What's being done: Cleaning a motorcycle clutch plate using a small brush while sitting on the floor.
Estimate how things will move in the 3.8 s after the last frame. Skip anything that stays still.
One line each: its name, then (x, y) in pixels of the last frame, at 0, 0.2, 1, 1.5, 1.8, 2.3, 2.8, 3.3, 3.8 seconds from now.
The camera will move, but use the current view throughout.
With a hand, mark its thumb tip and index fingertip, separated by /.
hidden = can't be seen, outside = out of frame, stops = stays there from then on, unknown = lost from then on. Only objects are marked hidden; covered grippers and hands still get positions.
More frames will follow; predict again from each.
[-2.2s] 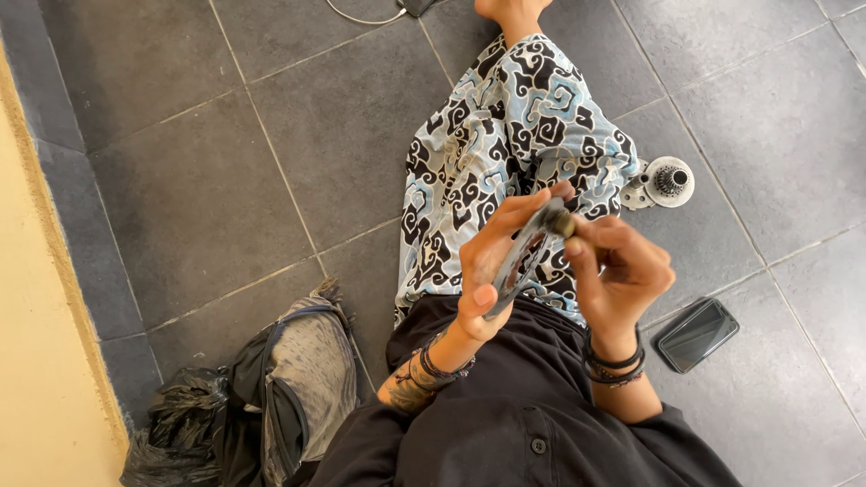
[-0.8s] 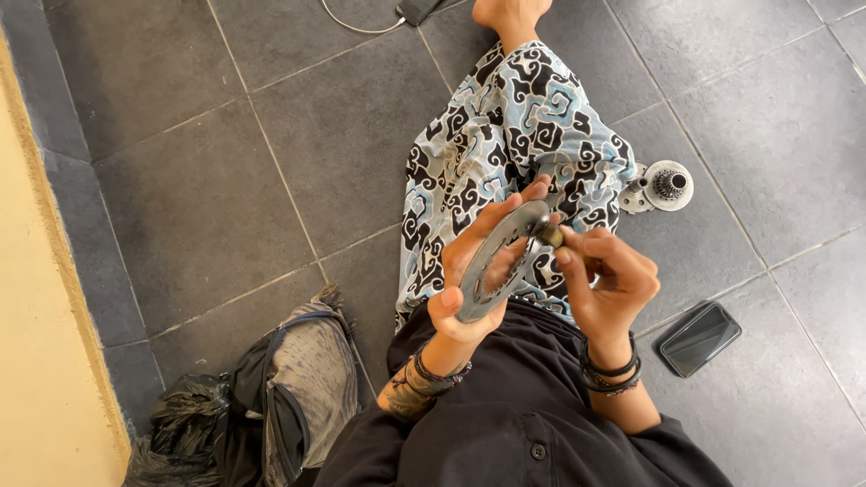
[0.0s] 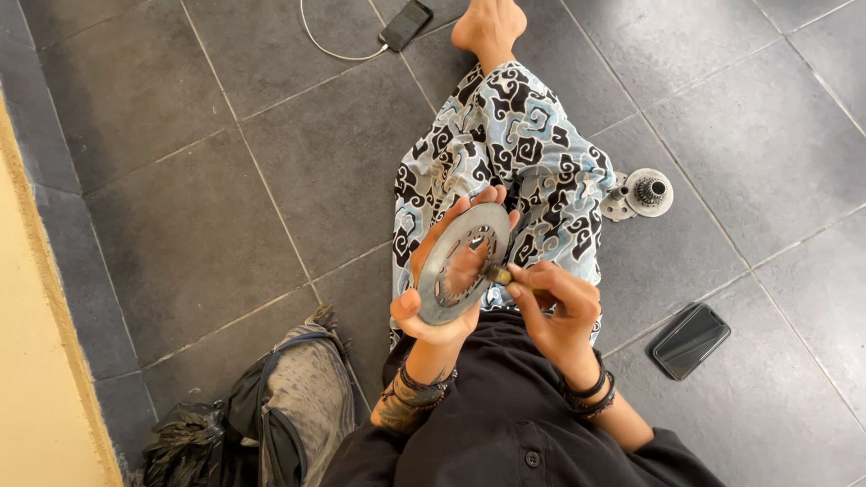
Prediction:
silver metal clutch plate: (464, 264) (477, 271) (475, 268) (475, 260) (482, 256) (486, 257) (483, 251) (520, 251) (568, 265)
small yellow-handled brush: (509, 279) (530, 261) (516, 281) (503, 303) (491, 316) (512, 288) (528, 310) (575, 314) (599, 307)
left hand: (407, 298)/(470, 199) (426, 309)/(488, 206) (425, 299)/(484, 202) (426, 285)/(482, 190) (445, 270)/(487, 187) (454, 275)/(495, 186) (451, 251)/(445, 171) (478, 227)/(478, 199) (539, 264)/(553, 240)
right hand: (504, 279)/(508, 276) (524, 262)/(526, 258) (513, 281)/(516, 278) (500, 301)/(502, 297) (491, 313)/(489, 307) (511, 290)/(510, 283) (497, 340)/(521, 268) (557, 292)/(553, 294) (599, 280)/(580, 284)

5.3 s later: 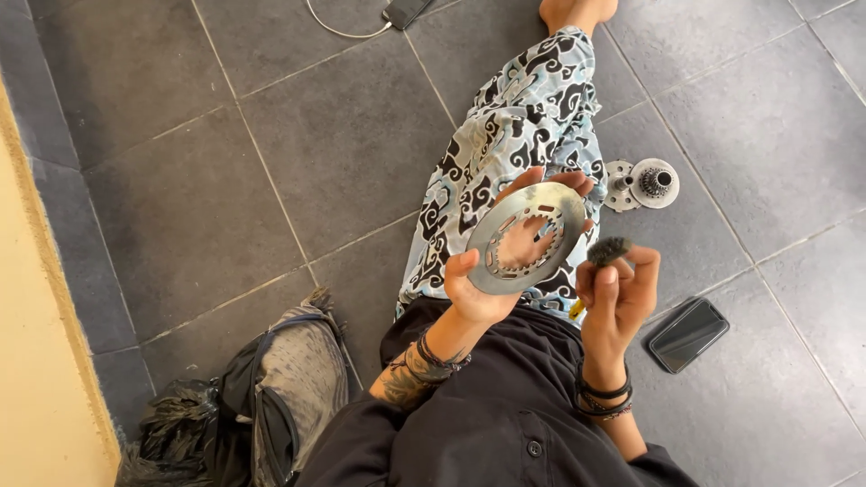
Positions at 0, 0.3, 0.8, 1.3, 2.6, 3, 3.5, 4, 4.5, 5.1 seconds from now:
silver metal clutch plate: (525, 238) (515, 232) (512, 240) (512, 243) (501, 237) (499, 240) (504, 240) (504, 234) stops
small yellow-handled brush: (598, 273) (534, 285) (540, 281) (563, 247) (520, 290) (523, 285) (522, 288) (531, 269) (526, 280) (521, 293)
left hand: (474, 254)/(538, 170) (462, 270)/(530, 166) (450, 280)/(520, 176) (466, 287)/(528, 178) (460, 288)/(498, 176) (459, 291)/(496, 181) (460, 288)/(506, 178) (469, 264)/(512, 172) (483, 254)/(530, 166) (479, 253)/(522, 167)
right hand: (615, 270)/(611, 248) (528, 286)/(532, 285) (528, 280)/(535, 284) (561, 249)/(561, 251) (512, 292)/(519, 286) (514, 287)/(520, 281) (513, 290)/(521, 290) (527, 269)/(530, 267) (519, 283)/(520, 271) (516, 297)/(518, 288)

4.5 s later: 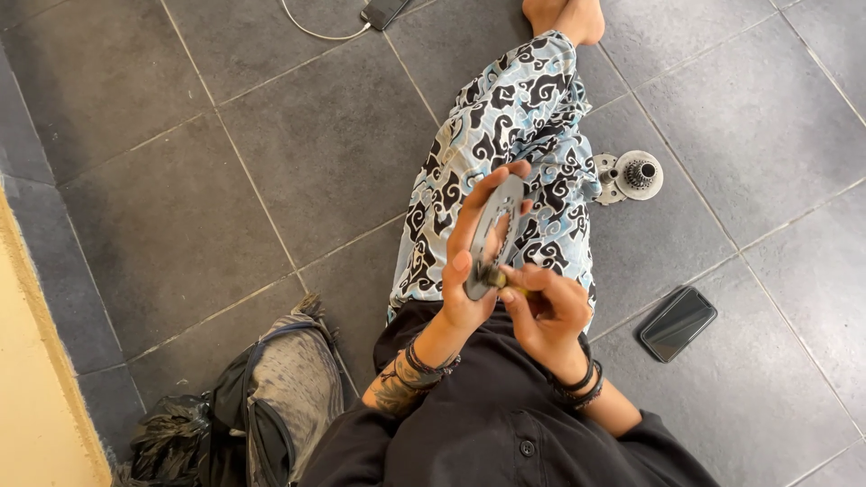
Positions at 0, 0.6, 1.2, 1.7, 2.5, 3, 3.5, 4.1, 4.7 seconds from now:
silver metal clutch plate: (494, 237) (488, 238) (504, 243) (502, 242) (491, 236) (504, 237) (500, 243) (506, 246) (513, 247)
small yellow-handled brush: (507, 281) (503, 295) (512, 279) (517, 276) (507, 277) (517, 273) (518, 277) (522, 279) (527, 275)
left hand: (461, 259)/(506, 168) (457, 258)/(498, 168) (472, 261)/(525, 177) (473, 262)/(517, 175) (457, 247)/(503, 164) (476, 249)/(524, 167) (473, 258)/(523, 174) (479, 269)/(534, 180) (477, 272)/(541, 182)
right hand: (501, 285)/(502, 273) (499, 299)/(501, 290) (508, 287)/(509, 276) (511, 279)/(511, 267) (503, 279)/(502, 267) (513, 277)/(515, 268) (512, 278)/(513, 274) (516, 283)/(518, 274) (522, 280)/(526, 270)

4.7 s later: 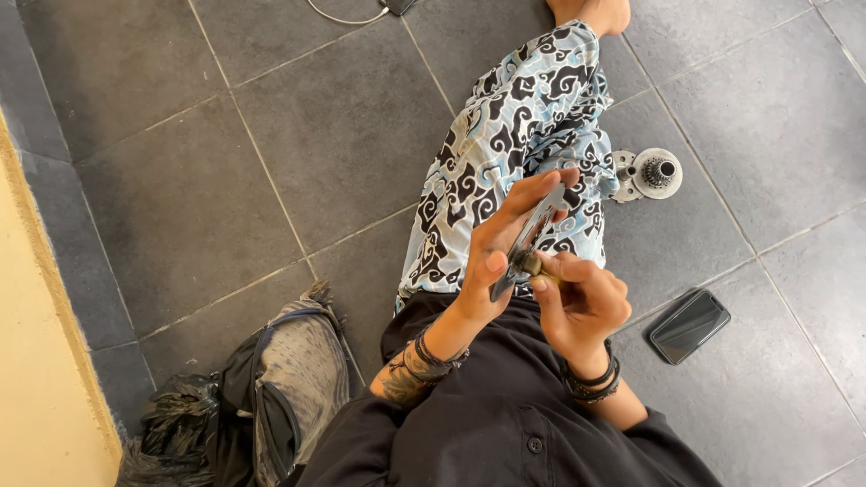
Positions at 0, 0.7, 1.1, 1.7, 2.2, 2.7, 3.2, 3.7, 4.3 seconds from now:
silver metal clutch plate: (529, 241) (541, 243) (533, 243) (534, 251) (536, 254) (534, 264) (534, 265) (532, 261) (532, 269)
small yellow-handled brush: (541, 269) (581, 240) (567, 244) (561, 264) (574, 256) (570, 271) (573, 265) (568, 289) (590, 240)
left hand: (492, 265)/(560, 174) (498, 310)/(581, 187) (523, 312)/(570, 181) (535, 316)/(570, 188) (543, 317)/(577, 194) (541, 323)/(576, 193) (555, 323)/(574, 200) (556, 329)/(569, 204) (542, 333)/(570, 202)
right hand: (536, 275)/(540, 265) (577, 243)/(581, 237) (568, 244)/(603, 208) (564, 255)/(580, 220) (580, 246)/(595, 209) (574, 264)/(589, 224) (590, 257)/(595, 210) (582, 276)/(587, 231) (582, 248)/(593, 214)

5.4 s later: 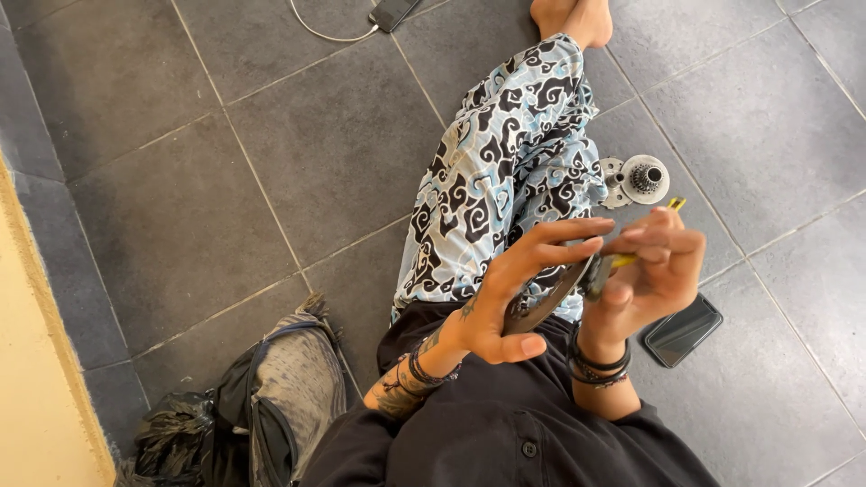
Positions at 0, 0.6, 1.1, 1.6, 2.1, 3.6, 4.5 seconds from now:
silver metal clutch plate: (549, 288) (548, 293) (545, 292) (554, 291) (553, 289) (548, 285) (535, 277)
small yellow-handled brush: (631, 253) (637, 259) (640, 250) (637, 265) (642, 248) (634, 250) (617, 237)
left hand: (545, 354)/(602, 243) (543, 356)/(598, 257) (547, 353)/(596, 253) (558, 349)/(602, 251) (558, 345)/(601, 251) (551, 341)/(598, 249) (542, 333)/(583, 231)
right hand: (609, 304)/(628, 235) (622, 302)/(649, 247) (626, 290)/(655, 235) (621, 319)/(648, 263) (629, 296)/(651, 239) (617, 283)/(642, 239) (615, 252)/(621, 208)

